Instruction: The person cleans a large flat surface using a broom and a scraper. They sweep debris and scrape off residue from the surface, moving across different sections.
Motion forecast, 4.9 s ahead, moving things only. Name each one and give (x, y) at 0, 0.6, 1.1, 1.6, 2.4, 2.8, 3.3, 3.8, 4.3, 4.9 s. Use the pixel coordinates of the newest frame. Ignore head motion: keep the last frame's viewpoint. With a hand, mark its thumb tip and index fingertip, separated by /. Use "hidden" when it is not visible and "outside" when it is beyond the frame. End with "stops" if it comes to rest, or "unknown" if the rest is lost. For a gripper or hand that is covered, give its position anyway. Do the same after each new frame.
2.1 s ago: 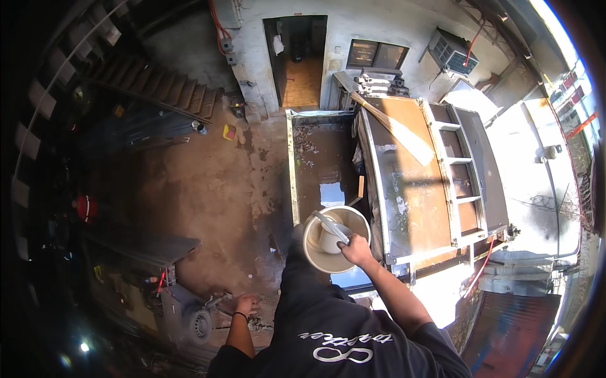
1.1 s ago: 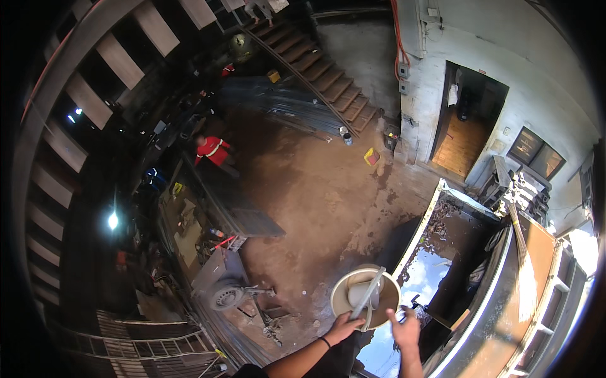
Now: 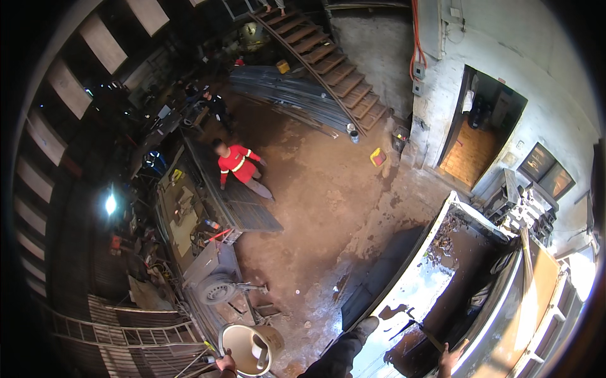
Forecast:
cream bucket with white dipper and metal strip: (251, 349) (266, 344) (269, 343) (287, 333) (290, 337) (292, 332) (304, 313) (315, 286) (315, 287) (322, 296)
left hand: (226, 346)/(218, 349) (242, 342)/(242, 349) (253, 343)/(251, 345) (276, 324)/(278, 323) (276, 335)/(277, 332) (284, 332)/(283, 329) (293, 310)/(291, 309) (302, 287)/(299, 286) (301, 284)/(298, 285) (338, 306)/(337, 304)
right hand: (446, 346)/(468, 338) (430, 364)/(434, 361) (424, 376)/(425, 371) outside outside outside outside (460, 350)/(477, 343) (455, 353)/(471, 344) (446, 356)/(463, 349)

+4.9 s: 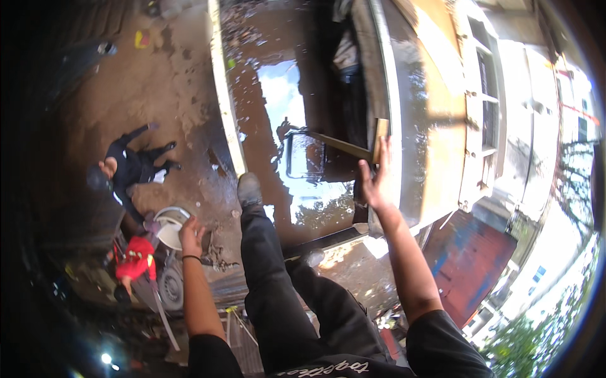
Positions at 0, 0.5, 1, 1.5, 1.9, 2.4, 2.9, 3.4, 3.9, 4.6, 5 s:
stick broom with yellow band: (437, 43) (437, 43) (437, 43) (420, 26) (431, 37) (505, 105) (487, 231) (436, 225) (427, 116) (417, 65) (452, 141)
dustpan scoop with long wooden T-handle: (331, 144) (331, 144) (331, 144) (331, 144) (331, 144) (331, 144) (331, 144) (331, 144) (319, 164) (311, 149) (318, 165)
left hand: (195, 218)/(194, 214) (411, 137)/(413, 120) (385, 126)/(387, 90) (382, 109)/(383, 90) (381, 129)/(386, 91) (408, 118)/(395, 94) (446, 262)/(447, 226) (398, 242)/(393, 208) (369, 155)/(364, 135) (374, 165)/(368, 129) (371, 166)/(368, 127)
right hand: (368, 163)/(385, 138) (395, 197)/(406, 187) (425, 110)/(432, 107) (408, 21)/(418, 13) (431, 55)/(430, 50) (500, 162)/(508, 156) (448, 249)/(457, 239) (373, 255)/(395, 250) (372, 165)/(398, 151) (399, 129)/(415, 100) (415, 217)/(434, 195)

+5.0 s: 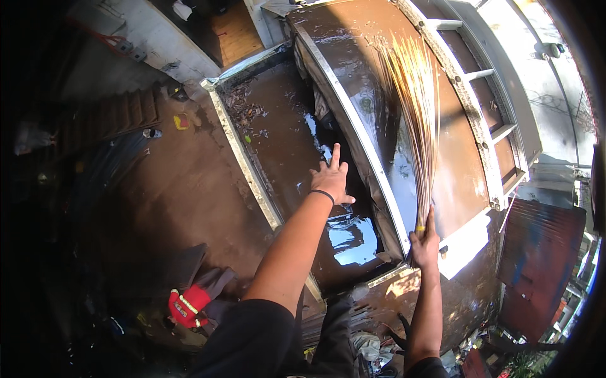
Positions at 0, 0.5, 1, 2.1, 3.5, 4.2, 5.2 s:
stick broom with yellow band: (422, 146) (427, 168) (363, 62) (389, 97) (345, 247) (365, 287) (429, 319)
dustpan scoop with long wooden T-handle: (336, 206) (345, 207) (326, 183) (341, 214) (266, 152) stops
left hand: (351, 200)/(342, 166) (344, 205)/(346, 167) (353, 187)/(356, 179) (343, 197)/(348, 173) (240, 150)/(234, 130) (368, 289)/(366, 266) (405, 256)/(397, 221)
right hand: (414, 237)/(433, 207) (381, 208)/(411, 201) (336, 90)/(358, 83) (396, 144)/(404, 111) (341, 283)/(354, 267) (355, 316)/(356, 305) (427, 346)/(423, 335)

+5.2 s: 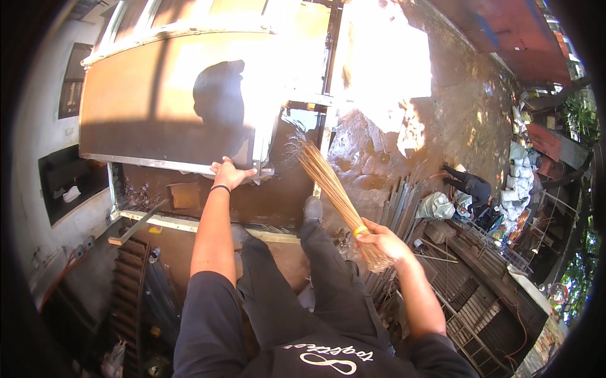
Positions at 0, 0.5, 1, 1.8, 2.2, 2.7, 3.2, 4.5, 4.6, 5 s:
stick broom with yellow band: (339, 200) (462, 187) (503, 194) (146, 73) (162, 96) stops
left hand: (255, 173)/(223, 158) (263, 174)/(224, 161) (266, 173)/(229, 165) (237, 109)/(206, 128) (242, 110)/(209, 127) (241, 105)/(212, 125) (241, 100)/(213, 121) (242, 109)/(212, 127) (240, 107)/(209, 126) (243, 101)/(210, 119)
right hand: (358, 238)/(359, 219) (475, 237)/(475, 219) (503, 218)/(499, 224) (217, 55)/(196, 45) (244, 35)/(239, 16) (250, 23)/(248, 20) (256, 20)/(256, 15) (257, 25)/(265, 17) (276, 7)/outside outside/(290, 2)

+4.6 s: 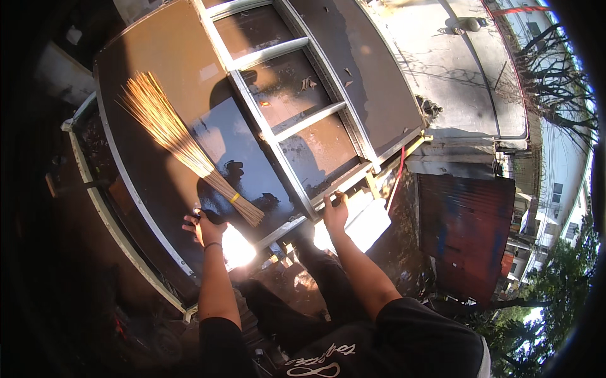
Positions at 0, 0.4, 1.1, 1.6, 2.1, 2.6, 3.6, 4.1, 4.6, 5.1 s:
thin dark tie strap: hidden hidden hidden hidden (359, 174) (359, 174) (355, 171) (360, 174) (361, 168) (348, 190)
left hand: (228, 224)/(195, 208) (233, 223)/(200, 204) (231, 221)/(198, 207) (228, 222)/(197, 207) (204, 230)/(175, 209) (193, 229)/(167, 210) (199, 221)/(188, 213) (200, 225)/(185, 213) (304, 183)/(304, 164) (299, 175)/(295, 158)
right hand: (325, 195)/(337, 193) (337, 181)/(335, 182) (346, 183)/(346, 184) (333, 187)/(332, 189) (333, 177)/(335, 178) (353, 188)/(361, 184) (352, 177)/(350, 174) (359, 178)/(356, 181) (358, 161)/(346, 167) (355, 191)/(344, 195)

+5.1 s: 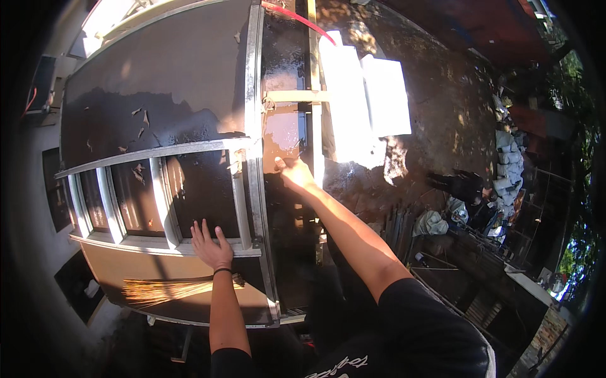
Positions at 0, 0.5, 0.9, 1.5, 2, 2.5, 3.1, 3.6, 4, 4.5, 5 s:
thin dark tie strap: (268, 170) (269, 148) (282, 106) (291, 60) (291, 119) (318, 123) (319, 119) (345, 126) (426, 78) hidden (284, 24)
right hand: (276, 160)/(278, 168) (274, 103)/(279, 101) (292, 92)/(296, 92) (310, 37)/(325, 36) (307, 121)/(308, 126) (368, 121)/(359, 125) (385, 103)/(378, 112) (462, 103)/(452, 98) (573, 83)/(570, 87) unknown

